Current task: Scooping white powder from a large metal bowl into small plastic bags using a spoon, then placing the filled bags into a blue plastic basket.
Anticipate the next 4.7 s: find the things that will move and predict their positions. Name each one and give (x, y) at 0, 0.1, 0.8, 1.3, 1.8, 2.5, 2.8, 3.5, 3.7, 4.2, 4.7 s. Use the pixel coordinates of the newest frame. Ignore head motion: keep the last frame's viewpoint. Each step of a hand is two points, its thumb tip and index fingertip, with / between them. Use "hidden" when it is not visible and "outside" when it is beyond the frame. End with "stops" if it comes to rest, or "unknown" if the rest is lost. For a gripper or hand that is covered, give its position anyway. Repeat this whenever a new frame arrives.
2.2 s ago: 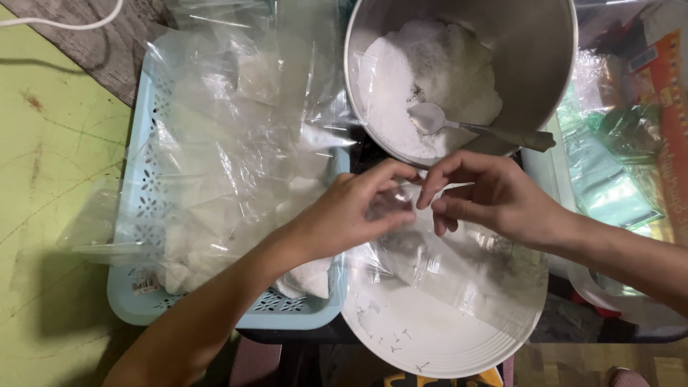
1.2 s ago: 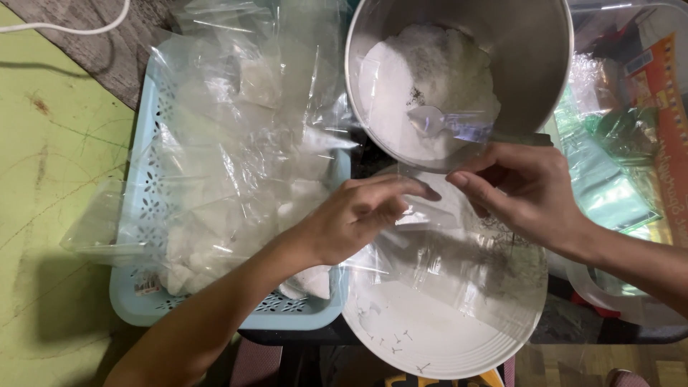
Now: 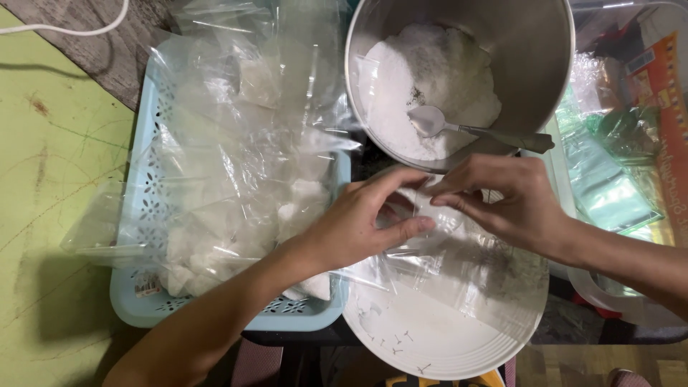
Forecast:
metal spoon: (473, 130) (473, 130) (473, 130) (473, 130) (473, 130) (473, 130) (473, 130) (440, 70) (447, 106) (446, 113) (450, 112)
left hand: (429, 228)/(433, 185) (425, 222)/(432, 162) (436, 246)/(436, 206) (428, 235)/(429, 196) (434, 235)/(434, 213) (434, 251)/(428, 231) (432, 248)/(433, 226) (430, 241)/(429, 225) (429, 237)/(427, 217) stops
right hand: (436, 206)/(434, 195) (433, 210)/(431, 198) (429, 216)/(429, 164) (434, 205)/(433, 186) (444, 197)/(437, 185) (450, 209)/(434, 202) (457, 130)/(461, 111) (480, 64)/(447, 69) (458, 103)/(452, 105) (468, 112)/(463, 106) (466, 98)/(470, 111)

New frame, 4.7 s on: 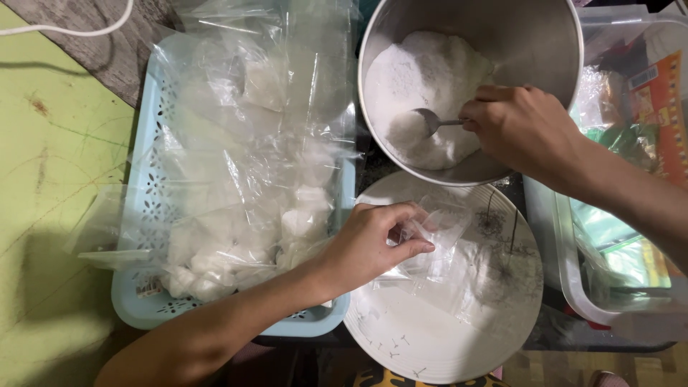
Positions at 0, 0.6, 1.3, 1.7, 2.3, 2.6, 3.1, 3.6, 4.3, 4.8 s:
metal spoon: (457, 123) (464, 119) (533, 178) (500, 186) (471, 122) (461, 127) (477, 129) (525, 161) (503, 186) (480, 107)
left hand: (434, 250)/(431, 229) (433, 247)/(430, 227) (435, 250)/(432, 234) (431, 243)/(429, 229) (432, 244)/(422, 236) (432, 244)/(424, 232) (433, 243)/(416, 236) (433, 247)/(432, 221) (434, 242)/(427, 226) (431, 248)/(430, 215)
right hand: (474, 111)/(477, 123) (490, 123)/(483, 114) (556, 177)/(554, 167) (516, 173)/(530, 176) (513, 121)/(483, 124) (480, 129)/(472, 122) (512, 128)/(496, 123) (542, 154)/(535, 141) (514, 183)/(523, 172) (513, 94)/(500, 107)

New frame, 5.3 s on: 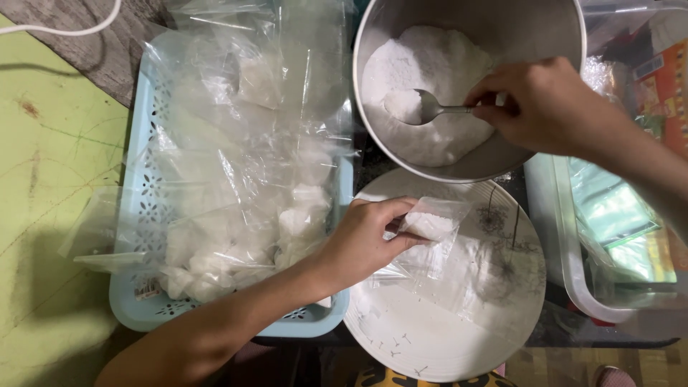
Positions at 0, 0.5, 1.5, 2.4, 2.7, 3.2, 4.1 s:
metal spoon: (457, 109) (500, 131) (524, 112) (470, 131) (491, 132) (522, 182) (467, 119)
right hand: (478, 113)/(469, 108) (522, 133)/(520, 125) (559, 101)/(555, 104) (502, 126)/(490, 122) (519, 128)/(509, 125) (545, 179)/(541, 167) (518, 118)/(491, 128)

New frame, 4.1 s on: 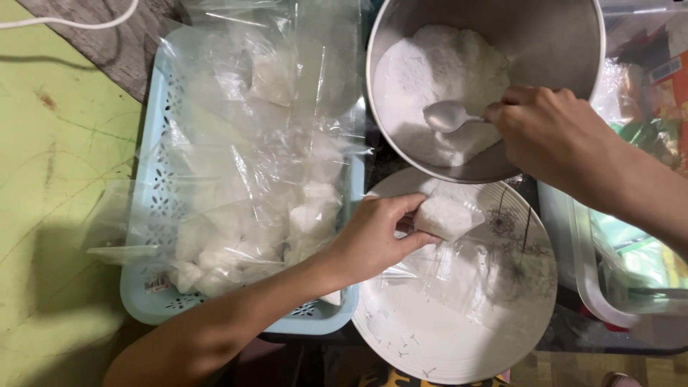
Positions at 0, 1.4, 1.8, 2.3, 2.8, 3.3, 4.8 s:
metal spoon: (480, 118) (491, 140) stops
small clear plastic bag: (444, 215) (437, 212) (437, 217) (430, 219) (443, 207) (440, 200) (455, 206)
left hand: (440, 243)/(442, 211) (443, 241)/(441, 214) (430, 223)/(446, 212) (428, 210)/(442, 211) (434, 227)/(443, 210) (435, 230)/(447, 219) (420, 209)/(432, 187)
right hand: (533, 118)/(503, 128) (471, 218)/(456, 208) (472, 213)/(466, 209) (444, 221)/(440, 205) (491, 196)/(486, 190) (463, 219)/(457, 218) (484, 187)/(476, 182)

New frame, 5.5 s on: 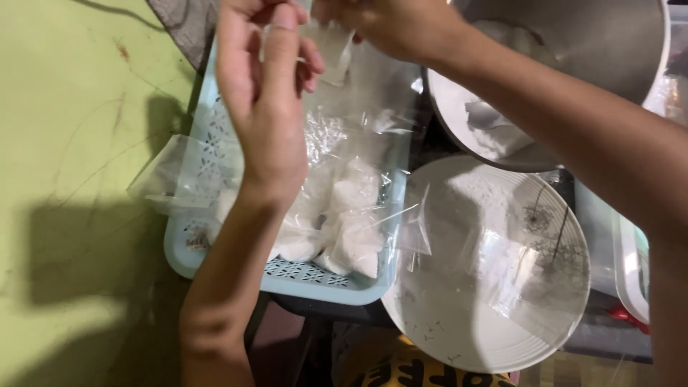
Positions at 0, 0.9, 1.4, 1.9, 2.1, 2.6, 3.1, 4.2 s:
clear bag of white powder: (358, 245) (358, 245) (358, 245) (368, 202) (362, 115) hidden hidden hidden
left hand: (293, 22)/(293, 3) (323, 28)/(325, 5) (389, 69)/(400, 58) (300, 21)/(314, 23) (286, 45)/(289, 36) (320, 88)/(299, 90) (306, 86)/(298, 74) (304, 37)/(291, 13)

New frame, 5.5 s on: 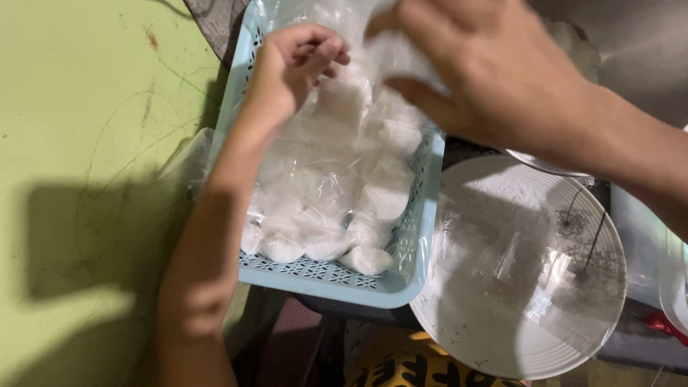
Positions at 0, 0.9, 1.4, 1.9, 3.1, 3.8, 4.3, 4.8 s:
left hand: (339, 38)/(344, 52) outside/(302, 11) (321, 21)/outside (349, 69)/(345, 8) (291, 10)/(301, 2) (345, 39)/outside (353, 32)/outside (360, 41)/outside
right hand: (384, 97)/(373, 58) (407, 179)/(377, 130) (409, 183)/(373, 155) (403, 182)/(381, 117) (343, 70)/(333, 83) (394, 68)/(383, 29) (380, 180)/(356, 173) (374, 177)/(344, 166)

